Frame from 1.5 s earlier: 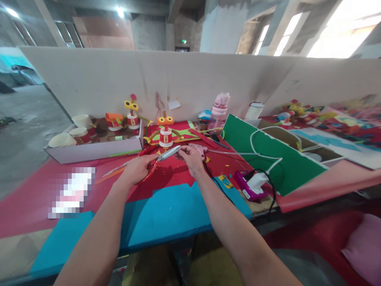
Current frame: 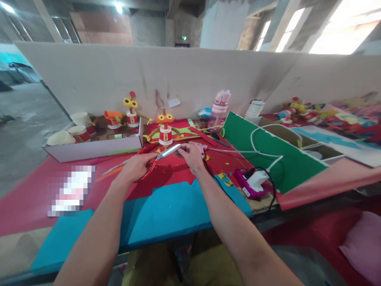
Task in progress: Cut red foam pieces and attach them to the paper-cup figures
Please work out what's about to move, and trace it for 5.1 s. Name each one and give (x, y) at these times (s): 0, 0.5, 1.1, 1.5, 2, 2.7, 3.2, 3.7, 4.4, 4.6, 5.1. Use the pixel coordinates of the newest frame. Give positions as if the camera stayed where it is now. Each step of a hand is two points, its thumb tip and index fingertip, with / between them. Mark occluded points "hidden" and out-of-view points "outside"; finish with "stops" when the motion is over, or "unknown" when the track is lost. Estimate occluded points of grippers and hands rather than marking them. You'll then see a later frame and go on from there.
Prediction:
scissors with red and yellow handles: (158, 157) (154, 156) (154, 167) stops
pink hot glue gun: (200, 148) (200, 148) (200, 148) (200, 148) (200, 148) (200, 148) (197, 146) (197, 146) (192, 137) (185, 142) (180, 145)
small red foam piece: hidden hidden hidden hidden (165, 154) (162, 153) (161, 153) hidden hidden hidden (155, 148)
left hand: (149, 164)/(159, 154) (144, 163)/(155, 154) (147, 172)/(154, 165) (149, 169)/(154, 167) (167, 162)/(163, 158) (162, 154)/(158, 156) (161, 162)/(161, 162) (156, 160)/(158, 162) (148, 153)/(154, 155) stops
right hand: (176, 148)/(177, 148) (179, 146)/(182, 145) (175, 149)/(177, 149) (168, 155)/(172, 154) (168, 155)/(171, 154) (165, 159)/(166, 159) (198, 146)/(201, 146) (199, 152)/(201, 149) (192, 146)/(193, 146) (185, 152)/(186, 147) (182, 155)/(180, 144)

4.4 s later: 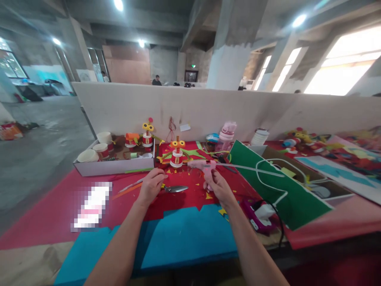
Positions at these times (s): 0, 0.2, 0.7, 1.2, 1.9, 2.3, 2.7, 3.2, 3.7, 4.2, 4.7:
pink hot glue gun: (205, 167) (199, 171) (194, 174) (193, 174) (193, 172) (194, 173) (195, 173) (209, 167) (209, 172) (202, 168) (202, 168)
small red foam piece: hidden hidden (171, 172) (171, 172) (172, 172) (172, 172) (172, 173) (172, 171) (172, 166) (176, 132) (179, 135)
left hand: (165, 177)/(169, 180) (166, 178)/(169, 180) (166, 178)/(169, 180) (167, 179)/(169, 180) (167, 179)/(169, 180) (167, 179)/(169, 180) (167, 179)/(169, 180) (166, 177)/(170, 178) (166, 169)/(168, 168) (171, 131)/(173, 132) (175, 134)/(177, 135)
right hand: (205, 175)/(205, 173) (198, 181)/(198, 174) (195, 183)/(193, 171) (195, 183)/(194, 172) (194, 182)/(194, 170) (196, 182)/(195, 171) (196, 183)/(195, 171) (208, 174)/(210, 173) (207, 164)/(210, 166) (179, 138)/(176, 137) (178, 141)/(176, 139)

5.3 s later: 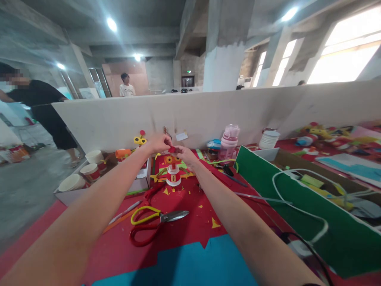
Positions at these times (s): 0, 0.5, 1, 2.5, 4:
left hand: (168, 148)/(171, 148) (169, 149)/(172, 149) (170, 149)/(172, 149) (152, 194)/(156, 190) (178, 176)/(169, 166)
right hand: (171, 155)/(170, 149) (170, 151)/(170, 150) (170, 151)/(170, 151) (180, 196)/(176, 203) (166, 213)/(169, 225)

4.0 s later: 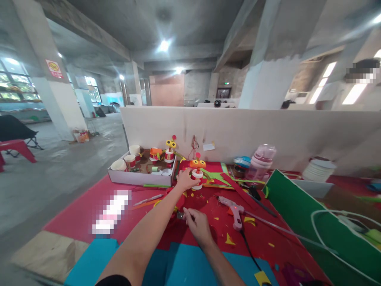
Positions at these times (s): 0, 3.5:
small red foam piece: (198, 156) (162, 130)
paper-cup figure with orange head: (197, 175) (162, 147)
left hand: (199, 182)/(193, 171) (163, 152)/(164, 146)
right hand: (185, 209)/(185, 221) (175, 221)/(166, 220)

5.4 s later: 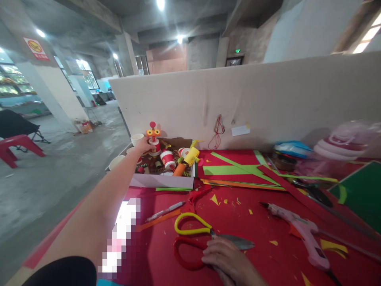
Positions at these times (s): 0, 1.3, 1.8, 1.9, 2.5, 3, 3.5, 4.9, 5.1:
paper-cup figure with yellow head: (188, 155) (189, 155) (188, 143) stops
paper-cup figure with orange head: (171, 162) (171, 162) (171, 162) (171, 162) (171, 162) (171, 162) (176, 166) (158, 132) (197, 191)
right hand: (211, 261)/(202, 263) (220, 269)/(206, 270) (218, 269)/(207, 271) (218, 269)/(208, 272) (212, 262)/(204, 266) (219, 268)/(207, 270) (219, 269)/(207, 270) (219, 277)/(208, 275) (240, 247)/(221, 236)

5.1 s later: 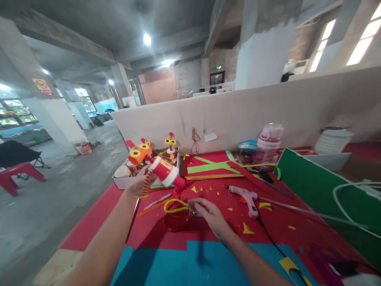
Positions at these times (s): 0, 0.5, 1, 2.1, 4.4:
paper-cup figure with orange head: (160, 167) (198, 191) (199, 180) stops
left hand: (157, 172)/(161, 163) (184, 199)/(192, 187) (159, 174)/(166, 171) (158, 177)/(164, 175) unknown
right hand: (195, 203)/(189, 203) (215, 194)/(200, 196) (212, 195)/(205, 188) (211, 196)/(204, 189) (211, 194)/(206, 186)

